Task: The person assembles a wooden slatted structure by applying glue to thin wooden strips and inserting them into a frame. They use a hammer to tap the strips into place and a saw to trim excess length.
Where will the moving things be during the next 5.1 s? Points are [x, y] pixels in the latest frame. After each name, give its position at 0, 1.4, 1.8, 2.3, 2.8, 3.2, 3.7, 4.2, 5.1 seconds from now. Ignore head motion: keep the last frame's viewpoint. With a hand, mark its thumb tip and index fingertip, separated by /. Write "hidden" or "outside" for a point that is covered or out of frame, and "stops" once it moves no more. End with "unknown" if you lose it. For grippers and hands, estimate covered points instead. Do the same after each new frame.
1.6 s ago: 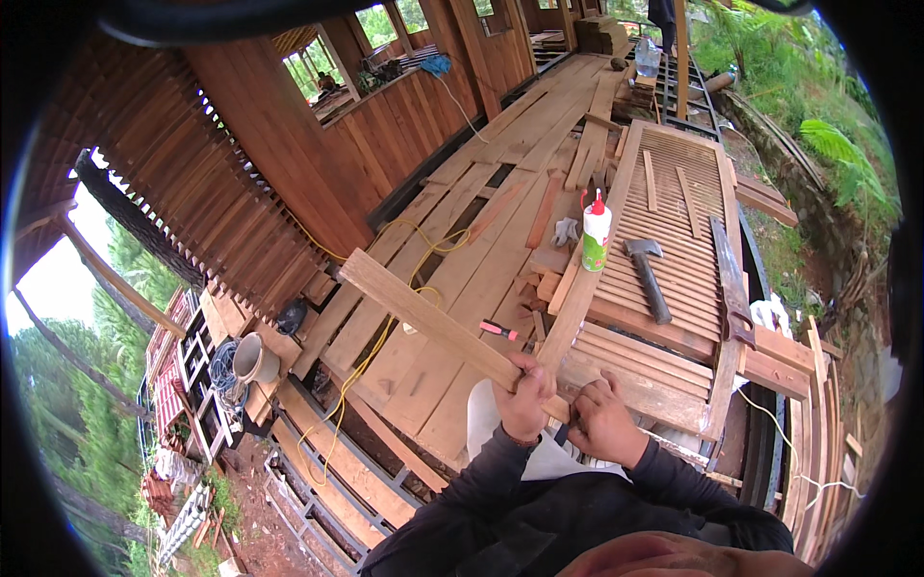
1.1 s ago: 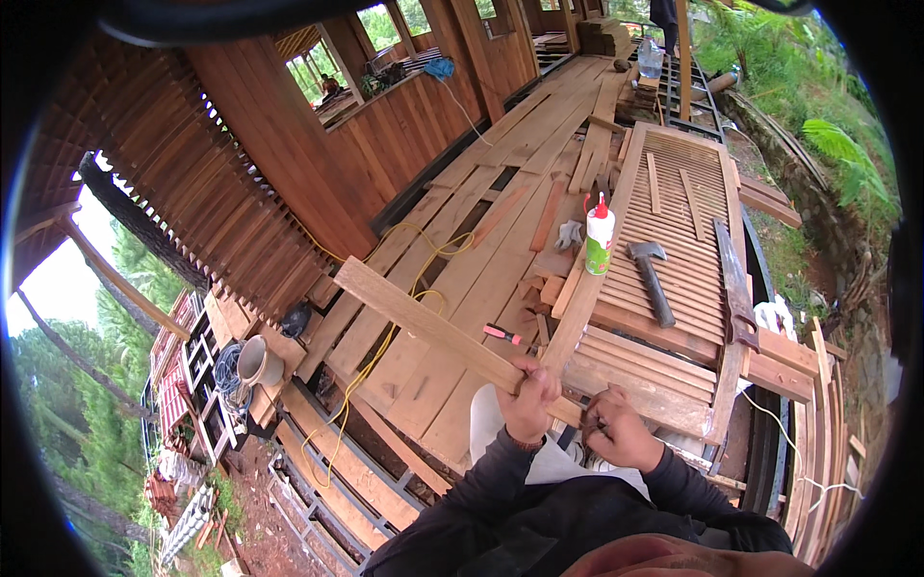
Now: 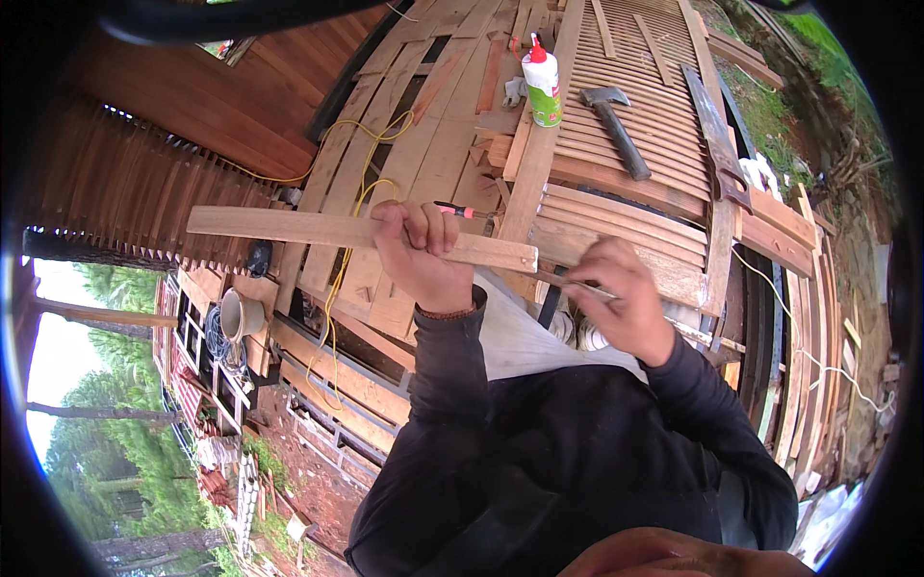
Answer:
thin wooden slat: [364, 234] [357, 240] [354, 236] [377, 228] [378, 223] [342, 242] [311, 247] [558, 232] [566, 267]
left hand: [385, 210]/[401, 219] [356, 218]/[370, 227] [369, 218]/[383, 227] [485, 236]/[485, 238] [498, 243]/[492, 244] [445, 230]/[442, 233] [395, 230]/[393, 234] [527, 250]/[532, 221] [564, 276]/[569, 260]
right hand: [576, 293]/[576, 277] [631, 261]/[640, 259] [665, 247]/[659, 232] [558, 294]/[556, 284] [557, 301]/[558, 289] [602, 296]/[608, 292] [742, 265]/[738, 253] [735, 262]/[718, 242] [667, 296]/[662, 295]

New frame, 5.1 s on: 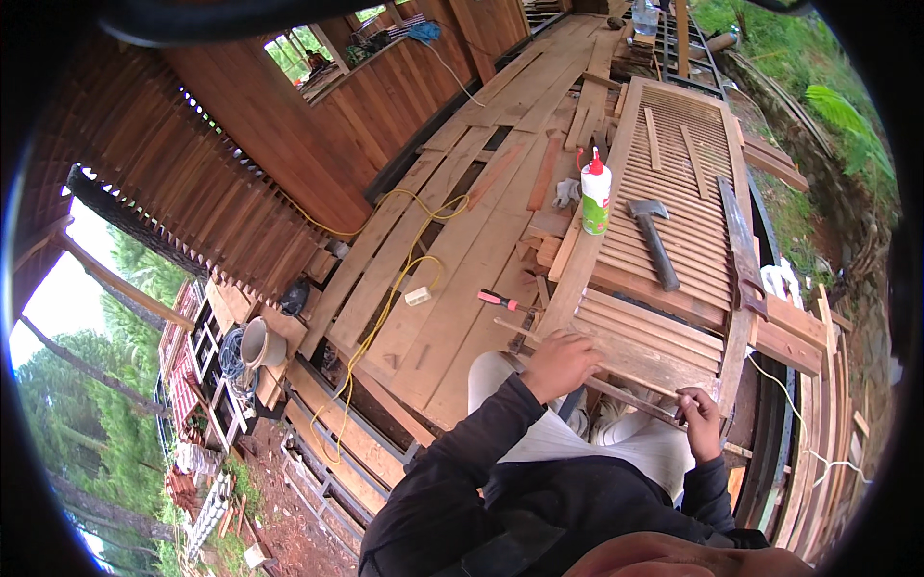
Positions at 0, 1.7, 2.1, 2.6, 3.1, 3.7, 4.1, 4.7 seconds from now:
thin wooden slat: [595, 365] [663, 331] [665, 320] [660, 321] [659, 320] [659, 316] [658, 313] [652, 309]
left hand: [592, 372]/[599, 359] [657, 341]/[666, 323] [659, 328]/[665, 310] [656, 327]/[661, 311] [655, 326]/[660, 311] stops
right hand: [682, 397]/[678, 396] [739, 370]/[740, 365] [737, 352]/[738, 349] [733, 350]/[732, 349] [732, 348]/[731, 347] [726, 343]/[729, 339] [733, 339]/[736, 341] [649, 268]/[665, 246]

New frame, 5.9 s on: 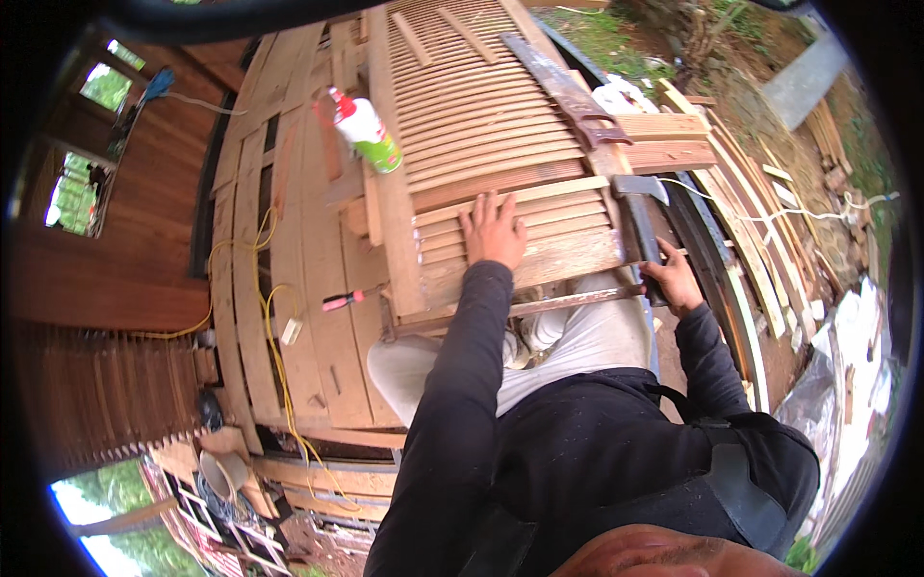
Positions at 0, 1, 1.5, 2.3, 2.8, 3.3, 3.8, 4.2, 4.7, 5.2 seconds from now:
thin wooden slat: [513, 196] [512, 199] [513, 198] [510, 197] [508, 201] [485, 210] [510, 205] [508, 209] [505, 204] [502, 201]
hatchet-style hammer with dark handle: [642, 231] [649, 225] [637, 229] [641, 222] [507, 168] [433, 140] stops
hand saw with reddish-brown handle: [567, 91] [567, 91] [567, 91] [567, 91] [567, 91] [567, 91] [561, 92] [656, 139] [656, 244] [656, 250]
left hand: [519, 223]/[509, 194] [520, 219]/[511, 193] [520, 220]/[510, 194] [517, 223]/[506, 196] [519, 225]/[501, 198] [521, 226]/[504, 202] [558, 197]/[548, 189] [587, 194]/[572, 192] [585, 190]/[564, 188] [583, 191]/[559, 181]
right hand: [641, 267]/[644, 241] [645, 258]/[648, 233] [638, 261]/[642, 234] [642, 264]/[647, 233] [514, 207]/[515, 180] [437, 165]/[448, 150] [596, 152]/[589, 132] [687, 214]/[689, 198] [665, 346]/[671, 352] [656, 358]/[664, 362]

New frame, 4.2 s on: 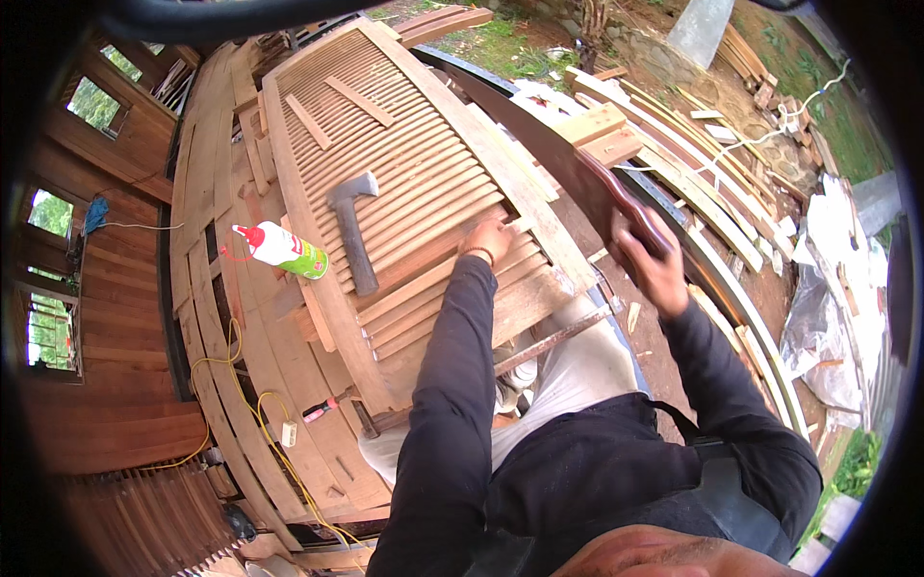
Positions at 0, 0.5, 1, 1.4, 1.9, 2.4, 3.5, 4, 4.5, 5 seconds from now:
thin wooden slat: [445, 270] [439, 268] [434, 267] [424, 272] [423, 276] [426, 273] [428, 271] [436, 267] [427, 271] [429, 270]
hand saw with reddish-brown handle: [563, 164] [596, 276] [597, 282] [594, 286] [589, 294] [589, 300] [582, 290] [576, 271] [568, 262] [589, 296]
right hand: [619, 232]/[618, 211] [637, 367]/[645, 367] [631, 380]/[641, 379] [627, 388]/[637, 388] [620, 395]/[632, 395] [620, 396]/[630, 397] [620, 381]/[624, 378] [613, 363]/[615, 359] [610, 350]/[611, 347] [635, 387]/[635, 381]

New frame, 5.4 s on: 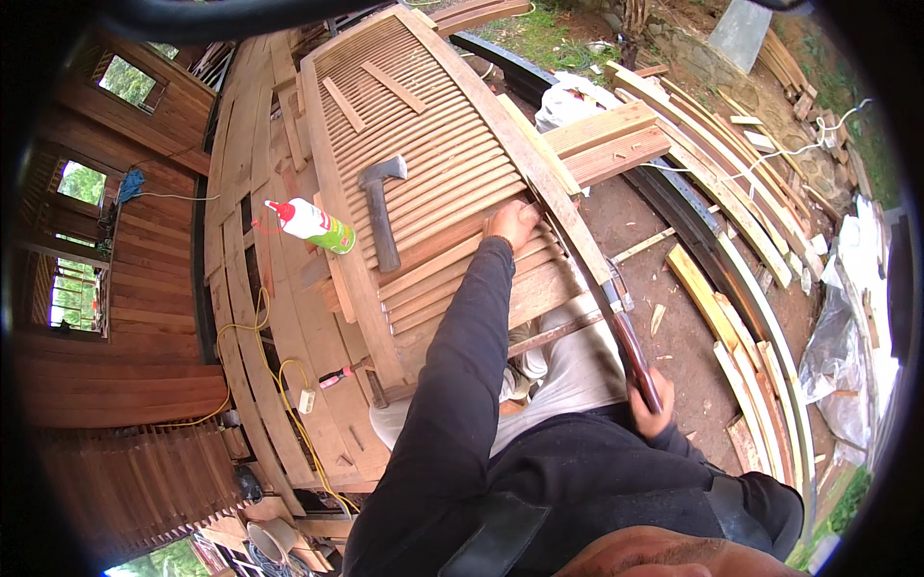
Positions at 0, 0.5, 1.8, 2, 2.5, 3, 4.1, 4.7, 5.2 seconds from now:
hand saw with reddish-brown handle: [596, 288] [594, 286] [588, 264] [602, 290] [592, 275] [583, 250] [473, 139] [488, 147] [493, 150]
right hand: [630, 385]/[631, 380] [629, 384]/[631, 380] [620, 348]/[621, 341] [633, 379]/[635, 375] [627, 361]/[629, 360] [615, 337]/[618, 333] [532, 179]/[527, 162] [582, 203]/[579, 194] [547, 201]/[554, 187]

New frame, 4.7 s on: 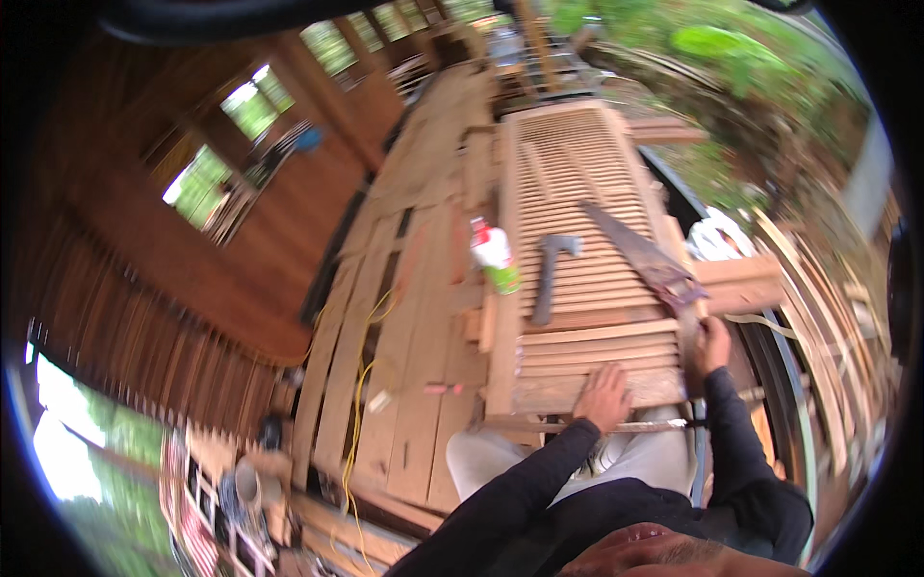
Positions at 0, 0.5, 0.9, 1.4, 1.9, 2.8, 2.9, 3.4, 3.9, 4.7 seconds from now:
hand saw with reddish-brown handle: [645, 258] [649, 262] [645, 251] [641, 243] [639, 240] [618, 238] [608, 238] [620, 241] stops
right hand: [701, 330]/[702, 322] [676, 319]/[685, 309] [677, 305]/[686, 286] [690, 287]/[693, 265] [687, 265]/[701, 258] [660, 263]/[675, 250] [663, 267]/[676, 249] [673, 294]/[678, 292] [703, 286]/[709, 289] [699, 293]/[709, 298]

